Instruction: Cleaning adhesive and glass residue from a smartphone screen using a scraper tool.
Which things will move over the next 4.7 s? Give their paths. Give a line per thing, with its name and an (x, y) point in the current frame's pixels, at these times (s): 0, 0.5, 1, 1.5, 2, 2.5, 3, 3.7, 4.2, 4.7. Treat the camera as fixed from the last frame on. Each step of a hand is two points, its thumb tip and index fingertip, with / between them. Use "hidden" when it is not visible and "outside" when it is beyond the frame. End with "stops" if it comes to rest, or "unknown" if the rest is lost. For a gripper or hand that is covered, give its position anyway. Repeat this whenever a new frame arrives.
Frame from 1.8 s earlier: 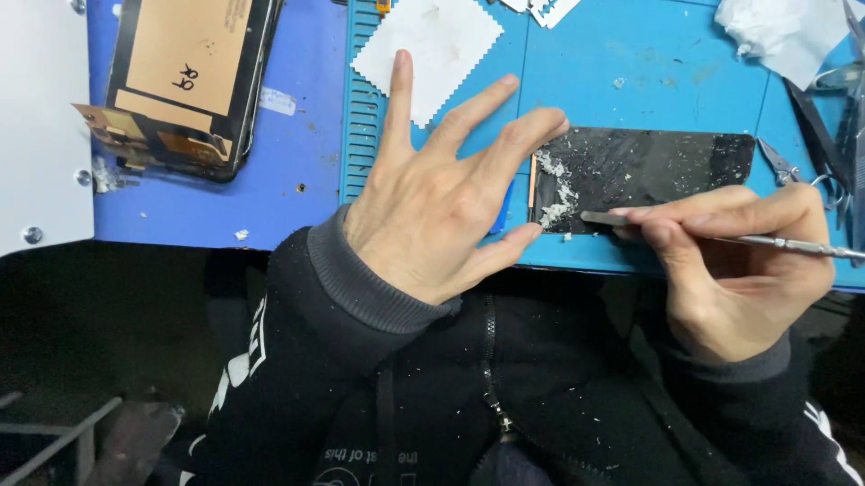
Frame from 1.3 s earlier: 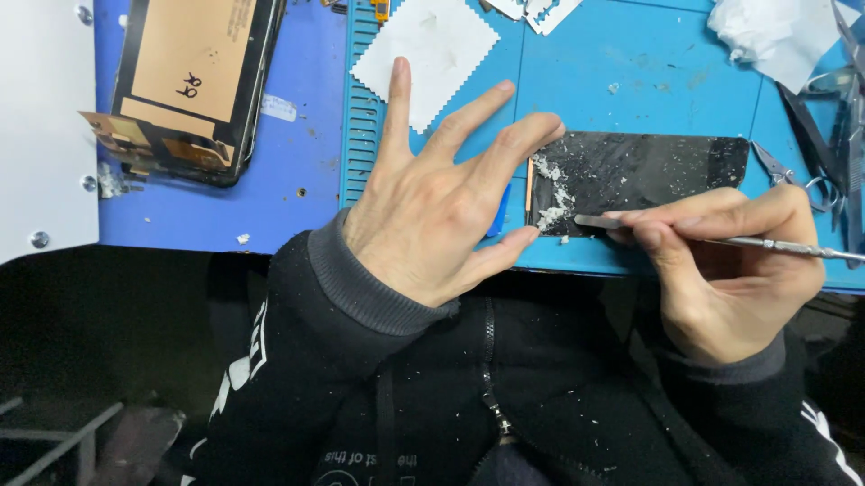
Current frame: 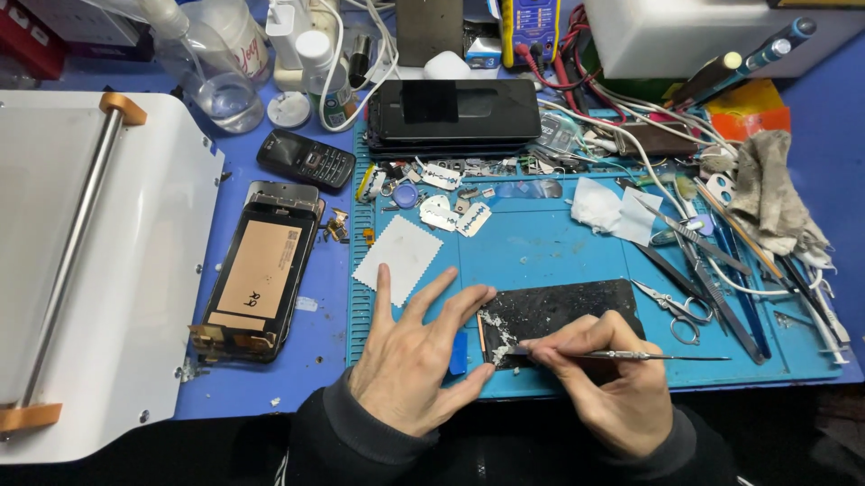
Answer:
metal scraper tool: (608, 355) (622, 353) (621, 353) (611, 357) (623, 358) (617, 357) (608, 356) (616, 356) (615, 361) (625, 359)

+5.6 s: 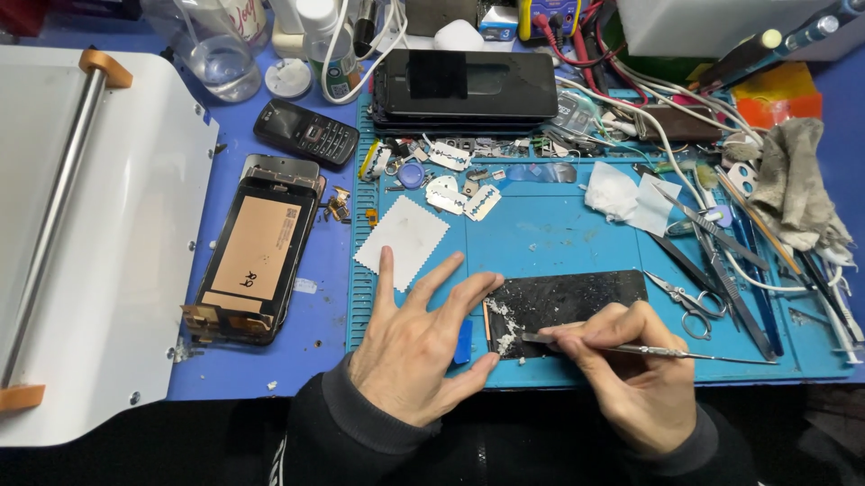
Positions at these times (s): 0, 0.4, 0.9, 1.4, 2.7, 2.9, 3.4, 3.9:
metal scraper tool: (641, 350) (617, 349) (639, 351) (629, 350) (641, 351) (634, 349) (619, 350) (636, 352)

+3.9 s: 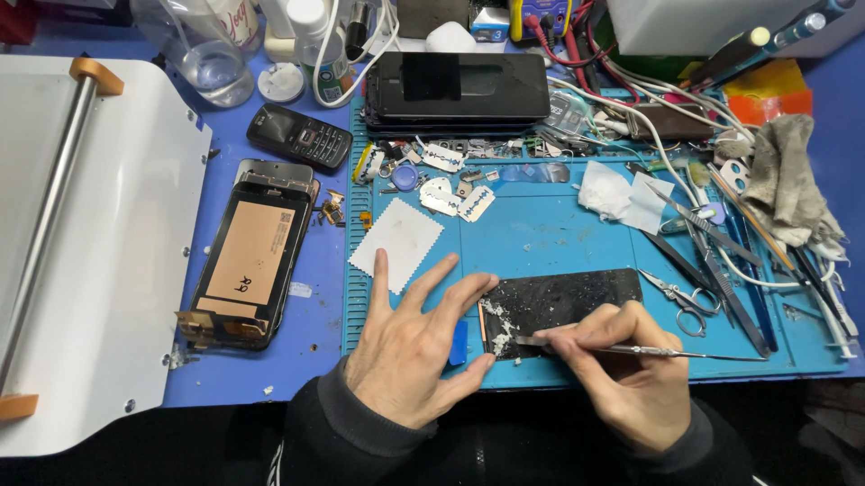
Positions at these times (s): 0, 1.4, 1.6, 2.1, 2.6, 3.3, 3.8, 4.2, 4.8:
metal scraper tool: (632, 351) (633, 352) (620, 355) (621, 359) (631, 356) (614, 350) (612, 352) (618, 353) (622, 353)

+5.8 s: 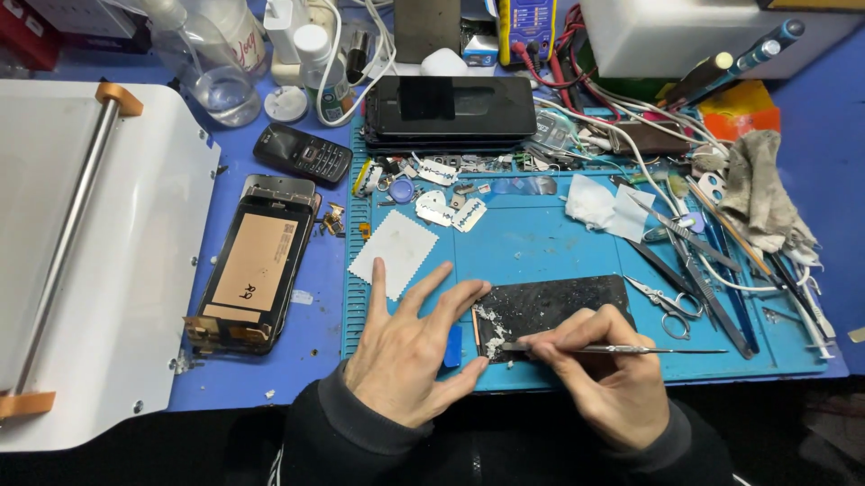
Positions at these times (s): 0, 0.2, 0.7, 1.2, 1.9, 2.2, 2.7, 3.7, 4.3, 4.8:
metal scraper tool: (605, 350) (620, 343) (618, 339) (605, 336) (609, 343) (607, 345) (587, 344) (594, 347) stops
left hand: (481, 364)/(475, 285) (481, 365)/(474, 284) (480, 365)/(474, 281) (479, 366)/(474, 284) (479, 369)/(472, 286) (476, 371)/(469, 291) (475, 370)/(466, 293) (472, 371)/(461, 291) stops
right hand: (544, 348)/(565, 346) (555, 349)/(575, 340) (563, 344)/(580, 332) (547, 342)/(570, 333) (549, 346)/(576, 338) (547, 347)/(575, 342) (538, 342)/(566, 333) (536, 342)/(563, 334) (530, 345)/(561, 340) (530, 347)/(560, 341)

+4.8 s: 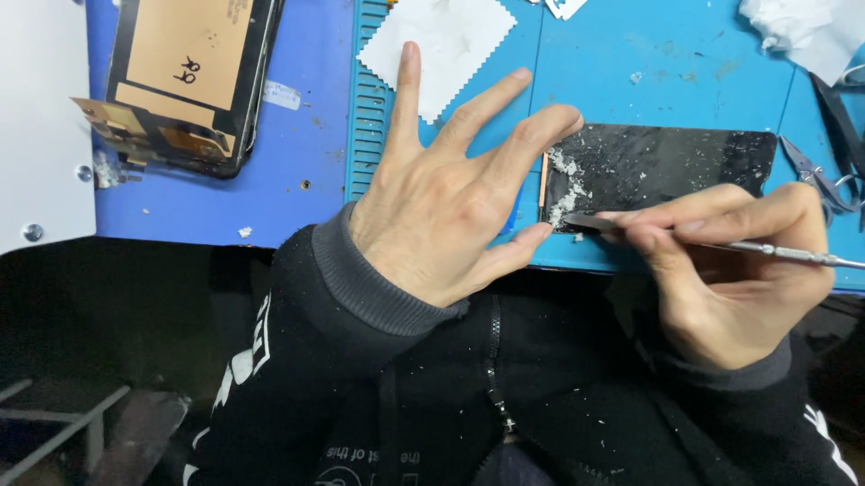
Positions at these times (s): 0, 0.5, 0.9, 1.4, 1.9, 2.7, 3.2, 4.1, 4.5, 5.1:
metal scraper tool: (753, 247) (761, 246) (742, 246) (739, 244) (736, 240) (733, 248) (731, 250) (746, 257) (725, 258) (720, 260)
left hand: (542, 233)/(564, 111) (540, 236)/(562, 115) (537, 234)/(561, 114) (538, 231)/(561, 113) (538, 232)/(563, 112) (538, 233)/(557, 114) (535, 223)/(562, 112) (530, 218)/(557, 113) stops
right hand: (640, 218)/(703, 221) (639, 217)/(706, 214) (640, 218)/(705, 213) (638, 218)/(704, 214) (638, 221)/(698, 220) (634, 227)/(697, 224) (632, 228)/(692, 225) (635, 231)/(696, 230) (625, 234)/(686, 235) (624, 242)/(682, 239)

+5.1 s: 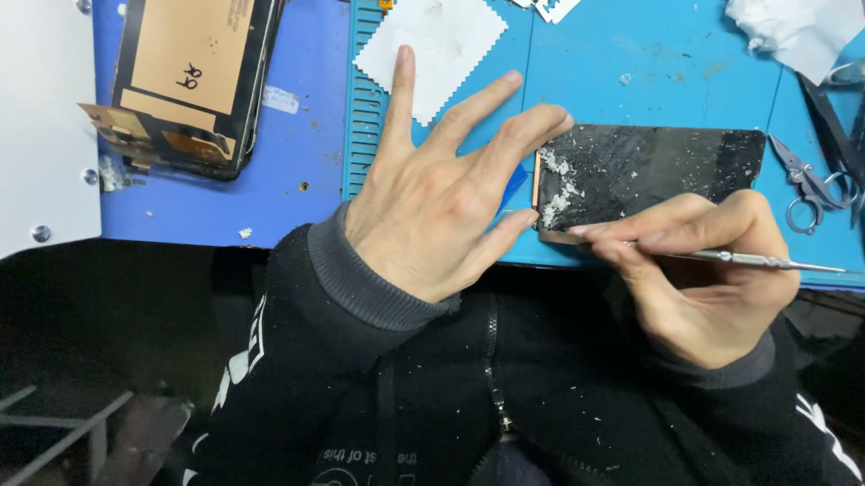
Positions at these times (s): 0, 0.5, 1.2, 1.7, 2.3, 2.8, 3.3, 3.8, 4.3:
left hand: (531, 215)/(557, 113) (529, 224)/(560, 122) (549, 227)/(584, 117) (544, 229)/(581, 118) (525, 212)/(546, 114) (519, 210)/(543, 111) (515, 212)/(535, 103) stops
right hand: (619, 239)/(677, 236) (621, 240)/(676, 240) (624, 240)/(675, 241) (623, 244)/(675, 247) (614, 225)/(671, 229) (604, 228)/(663, 231) stops

